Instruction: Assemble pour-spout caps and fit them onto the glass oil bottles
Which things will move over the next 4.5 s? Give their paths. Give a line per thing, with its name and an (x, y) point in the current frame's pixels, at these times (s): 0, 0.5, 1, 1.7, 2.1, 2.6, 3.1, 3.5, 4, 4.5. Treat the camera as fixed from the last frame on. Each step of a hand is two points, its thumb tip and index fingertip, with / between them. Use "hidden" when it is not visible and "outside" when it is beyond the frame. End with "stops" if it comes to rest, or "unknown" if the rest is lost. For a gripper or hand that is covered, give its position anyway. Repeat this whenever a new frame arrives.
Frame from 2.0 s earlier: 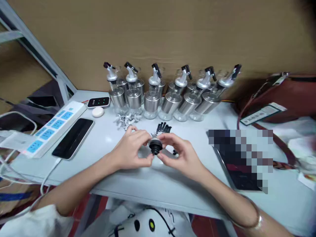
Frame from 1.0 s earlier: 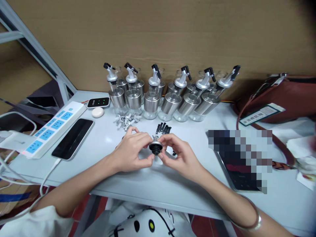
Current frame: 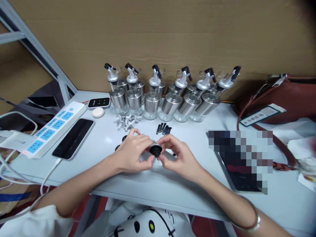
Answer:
silver pour spout with black stopper: (156, 149) (155, 151) (157, 146) (151, 144) (149, 144) (150, 145) (150, 147) (152, 149) (154, 151) (155, 150)
left hand: (152, 156)/(150, 154) (150, 158)/(146, 157) (152, 153)/(151, 150) (154, 149)/(154, 142) (150, 148)/(153, 144) (151, 150)/(154, 144) (152, 150)/(155, 145) (153, 152)/(155, 148) (155, 155)/(158, 150) (154, 154)/(159, 148)
right hand: (161, 157)/(159, 147) (160, 160)/(162, 154) (161, 155)/(160, 146) (158, 148)/(157, 138) (160, 147)/(157, 148) (162, 146)/(157, 143) (160, 147)/(155, 143) (160, 147)/(155, 143) (161, 147)/(158, 150) (161, 147)/(161, 150)

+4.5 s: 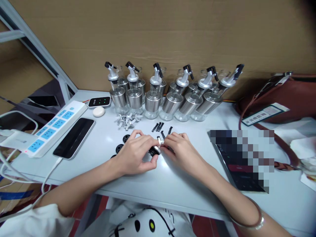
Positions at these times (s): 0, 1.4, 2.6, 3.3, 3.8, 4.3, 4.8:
silver pour spout with black stopper: (156, 149) (154, 145) (154, 146) (153, 149) (156, 148) (160, 147) (154, 142)
black plastic lever: hidden (162, 143) (163, 140) (169, 179) stops
left hand: (155, 153)/(159, 148) (151, 150)/(161, 138) (150, 149)/(164, 139) (152, 150)/(164, 145) (154, 151)/(163, 144) (161, 156)/(165, 146) (157, 147)/(157, 144)
right hand: (162, 146)/(162, 149) (164, 143)/(160, 140) (166, 140)/(162, 138) (170, 141)/(165, 144) (166, 142)/(163, 142) (170, 139)/(171, 137) (175, 169)/(169, 170)

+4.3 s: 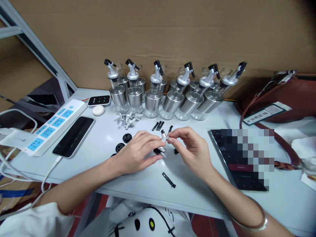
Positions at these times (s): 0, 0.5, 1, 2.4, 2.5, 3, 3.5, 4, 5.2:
silver pour spout with black stopper: (160, 146) (154, 141) (157, 143) (157, 148) (157, 149) (157, 149) (156, 146) (157, 147) (158, 151)
black plastic lever: (169, 180) (169, 180) (171, 163) (166, 121) (166, 120) (167, 118) (164, 122) (166, 122) (166, 131)
left hand: (162, 155)/(165, 145) (157, 146)/(157, 143) (157, 147)/(159, 145) (159, 159)/(159, 123) (158, 159)/(159, 124) (160, 158)/(160, 125) (160, 156)/(163, 131) (163, 159)/(167, 134) (162, 161)/(168, 138)
right hand: (170, 138)/(172, 136) (175, 168)/(170, 169) (172, 171)/(163, 172) (176, 145)/(171, 143) (175, 144)/(171, 141) (176, 143)/(170, 139) (170, 148)/(164, 145) (166, 142)/(159, 141) (165, 150)/(161, 147)

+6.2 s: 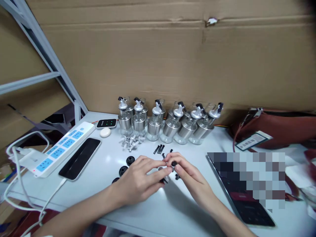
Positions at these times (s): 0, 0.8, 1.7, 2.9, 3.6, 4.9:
silver pour spout with black stopper: (167, 174) (175, 158) (212, 95) (257, 136) (185, 147) (168, 140)
black plastic lever: (174, 164) (176, 146) hidden (267, 135) (188, 146) (172, 129)
glass oil bottle with steel sleeve: hidden hidden (203, 119) (188, 164) (160, 179) (161, 178)
left hand: (162, 181)/(173, 170) (136, 146)/(140, 145) (135, 147)/(140, 146) (158, 197)/(153, 173) (158, 195)/(166, 179) (158, 193)/(168, 182)
right hand: (175, 165)/(168, 169) (176, 143)/(172, 148) (205, 103)/(213, 100) (200, 141)/(234, 154) (165, 150)/(184, 154) (169, 130)/(166, 134)

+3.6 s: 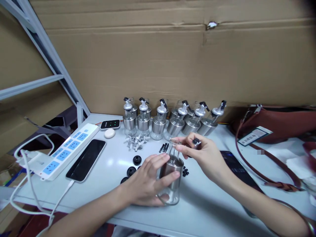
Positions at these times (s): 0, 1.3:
silver pour spout with black stopper: (194, 142) (178, 137)
black plastic lever: (197, 142) (181, 126)
right hand: (175, 146)/(194, 150) (178, 127)/(175, 131)

